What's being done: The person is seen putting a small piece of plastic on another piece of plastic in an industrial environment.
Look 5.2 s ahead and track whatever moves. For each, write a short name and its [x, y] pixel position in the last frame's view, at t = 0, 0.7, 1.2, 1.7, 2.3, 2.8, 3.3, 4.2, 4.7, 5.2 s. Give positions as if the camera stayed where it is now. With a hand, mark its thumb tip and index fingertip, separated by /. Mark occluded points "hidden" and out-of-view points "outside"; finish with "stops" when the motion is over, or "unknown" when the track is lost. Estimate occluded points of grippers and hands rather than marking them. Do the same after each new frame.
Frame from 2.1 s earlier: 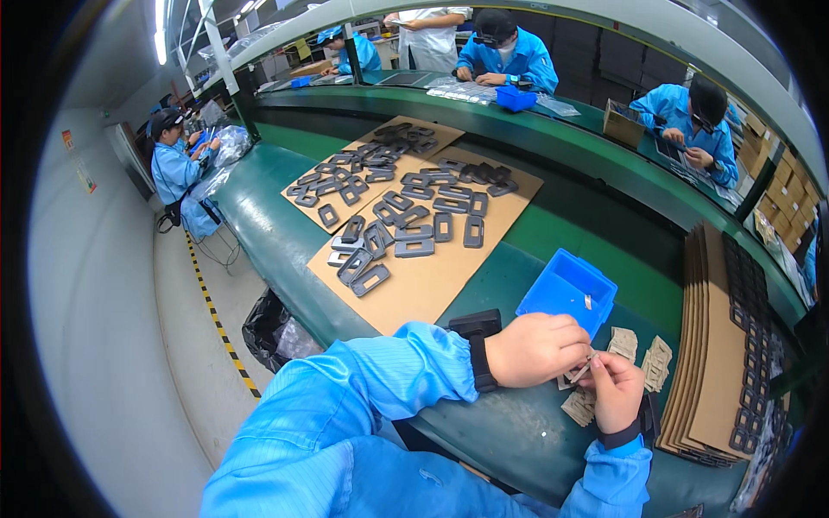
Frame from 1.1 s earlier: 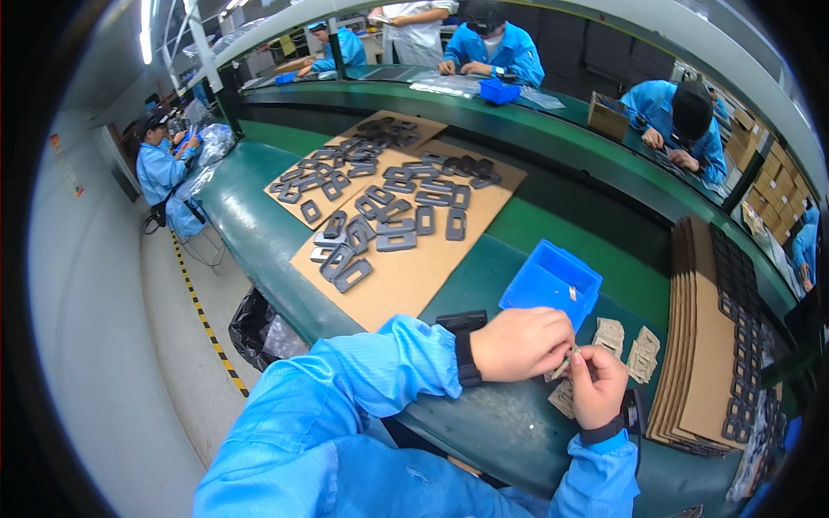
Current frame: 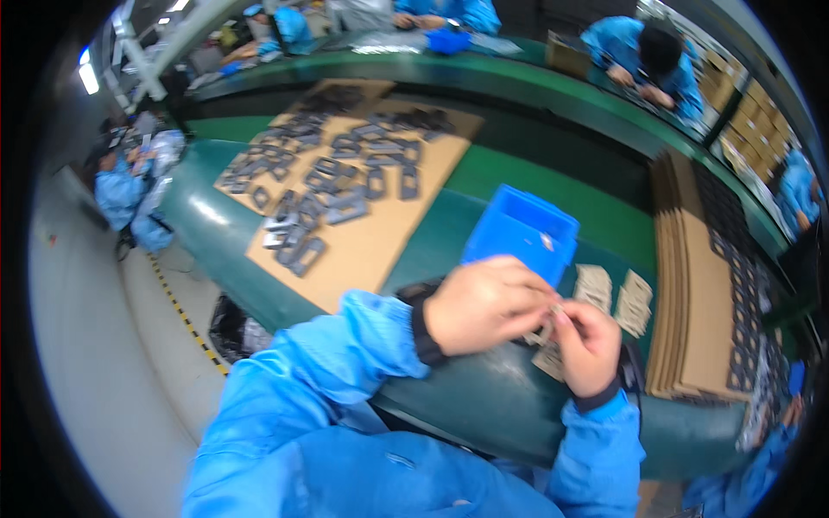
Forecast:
thin adhesive frame with beige backing: [547, 325] [549, 323] [547, 320] [553, 320] [563, 322] [574, 308] [565, 300] [564, 288] [556, 284] [570, 276]
small beige backing paper scrap: hidden hidden hidden hidden hidden hidden hidden hidden [547, 302] [543, 282]
left hand: [539, 313]/[550, 300] [537, 313]/[546, 298] [541, 306]/[546, 296] [541, 313]/[552, 297] [532, 315]/[545, 304] [538, 310]/[539, 299] [543, 307]/[537, 299] [546, 321]/[547, 311] [539, 306]/[541, 301] [507, 250]/[524, 240]
right hand: [557, 315]/[548, 313] [561, 314]/[557, 319] [566, 308]/[560, 317] [572, 305]/[566, 307] [570, 306]/[564, 305] [558, 324]/[581, 273] [563, 313]/[574, 278] [567, 313]/[560, 304] [559, 309]/[555, 312] [577, 300]/[570, 305]

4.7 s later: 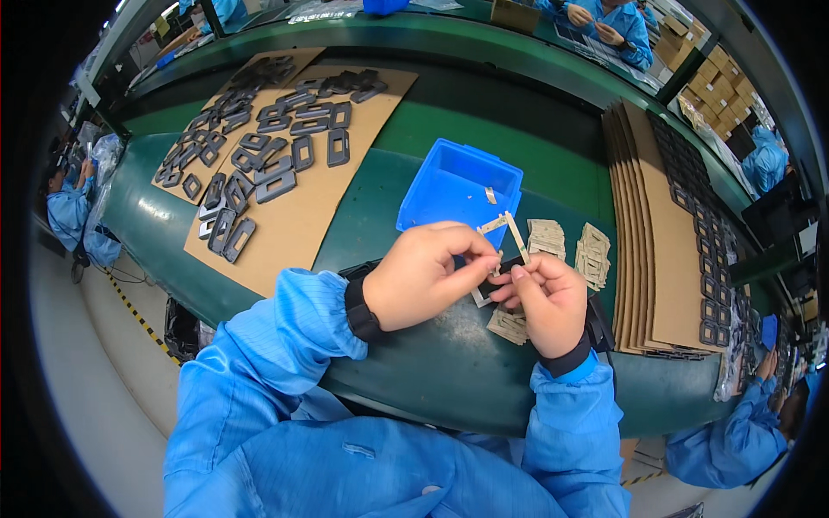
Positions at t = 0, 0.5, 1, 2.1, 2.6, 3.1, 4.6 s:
thin adhesive frame with beige backing: [505, 242] [520, 233] [521, 234] [496, 281] [496, 283] [494, 295] [507, 265]
small beige backing paper scrap: [497, 263] [491, 242] [485, 222] stops
left hand: [488, 268]/[490, 263] [447, 210]/[464, 197] [451, 216]/[458, 204] [489, 276]/[493, 265] [486, 273]/[490, 261] [477, 282]/[488, 268] [485, 263]/[492, 255]
right hand: [511, 270]/[506, 274] [530, 259]/[523, 264] [530, 258]/[523, 263] [509, 273]/[504, 271] [503, 277]/[498, 273] [503, 278]/[493, 279] [522, 272]/[514, 249]

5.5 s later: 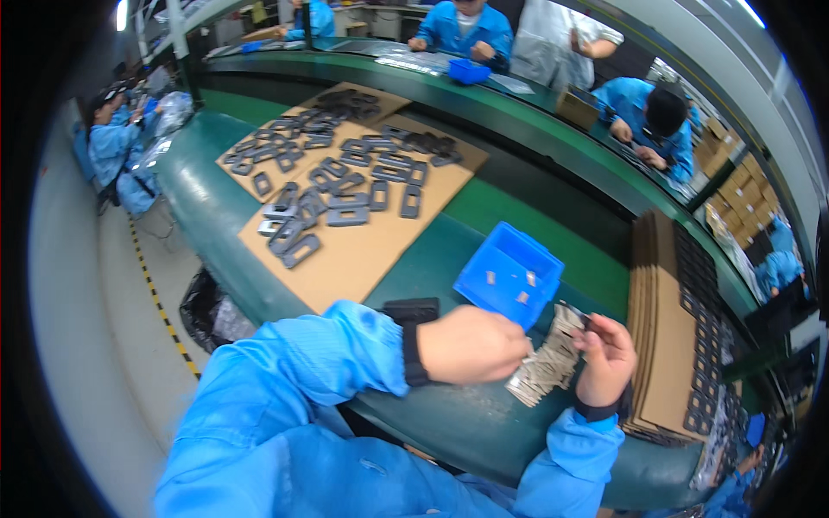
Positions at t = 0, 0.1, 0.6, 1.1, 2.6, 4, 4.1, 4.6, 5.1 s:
thin adhesive frame with beige backing: [573, 319] [579, 319] [568, 322] [580, 321] [548, 324] [544, 371] [540, 371] [551, 365] [532, 352]
dark gray plastic housing: [411, 201] [411, 201] [411, 201] [411, 201] [422, 201] [533, 326] [534, 326] [543, 326] [532, 338]
left hand: [514, 364]/[512, 355] [504, 370]/[505, 363] [495, 369]/[494, 363] [518, 372]/[534, 359] [434, 229]/[426, 216] [511, 344]/[522, 322] [511, 342]/[522, 320] [513, 338]/[537, 312] [508, 327]/[531, 327]
right hand: [584, 335]/[592, 317] [592, 335]/[599, 319] [575, 337]/[583, 322] [594, 335]/[597, 323] [551, 343]/[567, 325] [560, 393]/[568, 341] [555, 396]/[568, 343] [553, 387]/[587, 341] [529, 383]/[561, 349]

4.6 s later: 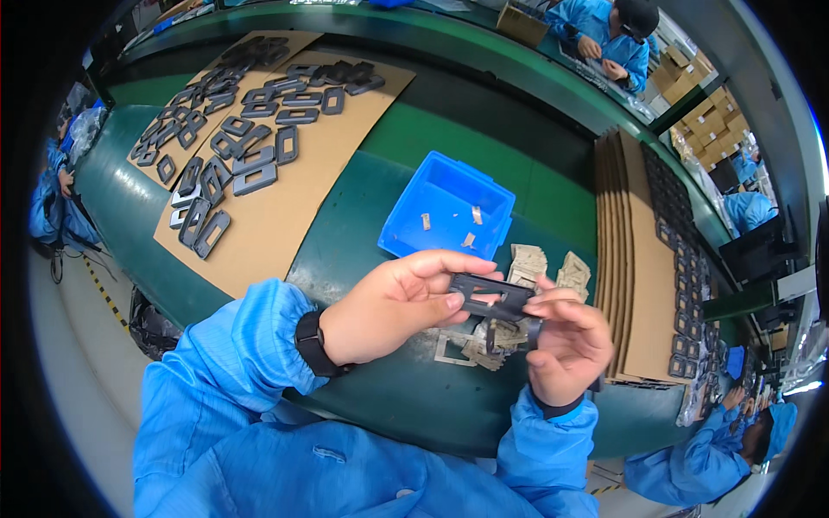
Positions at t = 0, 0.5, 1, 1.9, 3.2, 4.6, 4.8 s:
thin adhesive frame with beige backing: [510, 337] [486, 318] [487, 319] [469, 328] [464, 329] [481, 320] [480, 321]
dark gray plastic housing: [494, 298] [482, 313] [482, 314] [469, 324] [464, 325] [477, 316] [476, 317]
left hand: [460, 303]/[487, 266] [451, 291]/[482, 283] [456, 292]/[485, 283] [449, 311]/[471, 299] [449, 309]/[471, 300] [452, 289]/[485, 280] [457, 299]/[487, 286]
right hand: [516, 364]/[554, 303] [488, 352]/[522, 314] [487, 354]/[521, 308] [465, 365]/[502, 325] [466, 359]/[498, 329] [475, 359]/[521, 311] [475, 358]/[517, 314]

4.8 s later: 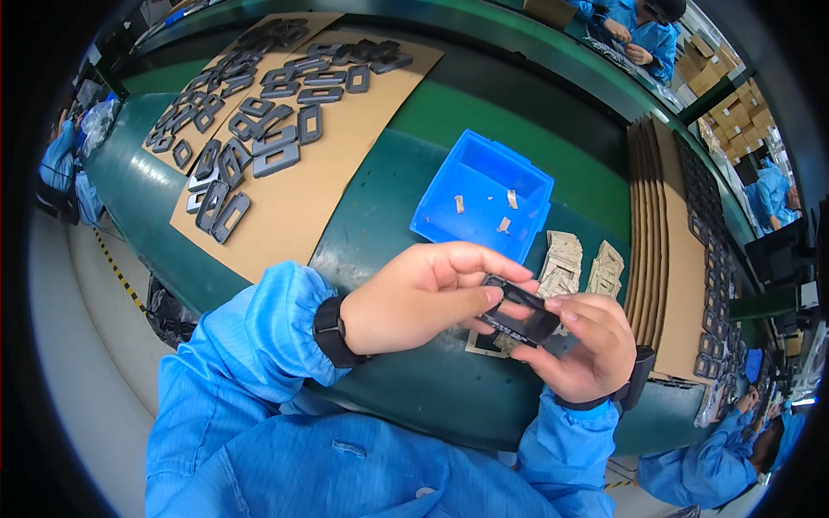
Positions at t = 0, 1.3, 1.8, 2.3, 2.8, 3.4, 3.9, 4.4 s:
dark gray plastic housing: [518, 311] [509, 309] [504, 312] [531, 304] [528, 302] [508, 311] [509, 317] [417, 378]
left hand: [496, 289]/[527, 276] [491, 311]/[523, 288] [487, 315]/[516, 291] [496, 290]/[524, 274] [500, 312]/[528, 276] [483, 328]/[503, 305] [488, 336]/[506, 318] [413, 369]/[411, 351]
right hand: [511, 352]/[560, 308] [507, 348]/[547, 315] [500, 354]/[541, 320] [526, 342]/[580, 286] [532, 331]/[577, 281] [516, 337]/[550, 290] [519, 342]/[551, 291] [447, 384]/[457, 357]

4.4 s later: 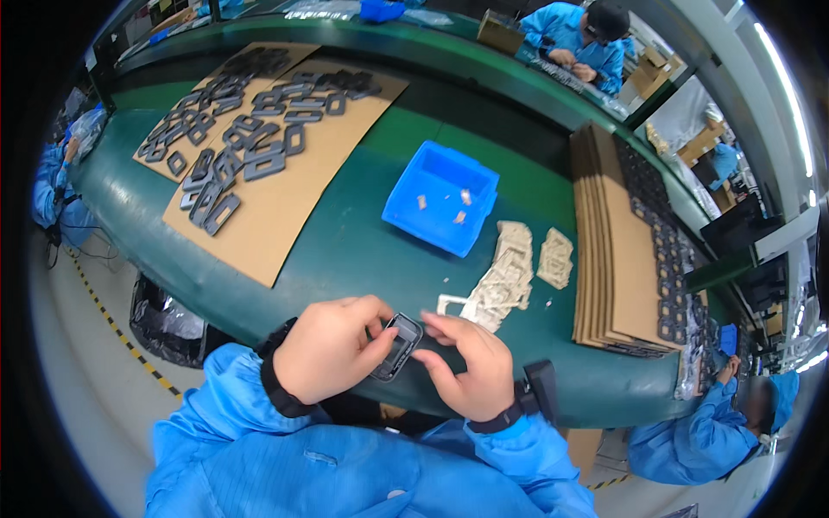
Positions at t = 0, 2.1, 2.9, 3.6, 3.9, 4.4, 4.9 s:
dark gray plastic housing: [395, 346] [487, 231] [472, 261] [485, 249] [484, 252] [502, 244] [502, 245]
narrow backing strip: hidden hidden hidden hidden hidden [478, 229] [462, 219]
left hand: [391, 337]/[389, 320] [483, 228]/[494, 202] [451, 251]/[465, 235] [464, 238]/[467, 226] [468, 234]/[467, 227] [465, 227]/[459, 219] [436, 198]/[447, 181]
right hand: [423, 350]/[430, 321] [503, 232]/[498, 207] [487, 271]/[490, 252] [472, 300]/[494, 277] [468, 305]/[501, 274] [492, 290]/[529, 253] [535, 255]/[525, 237]

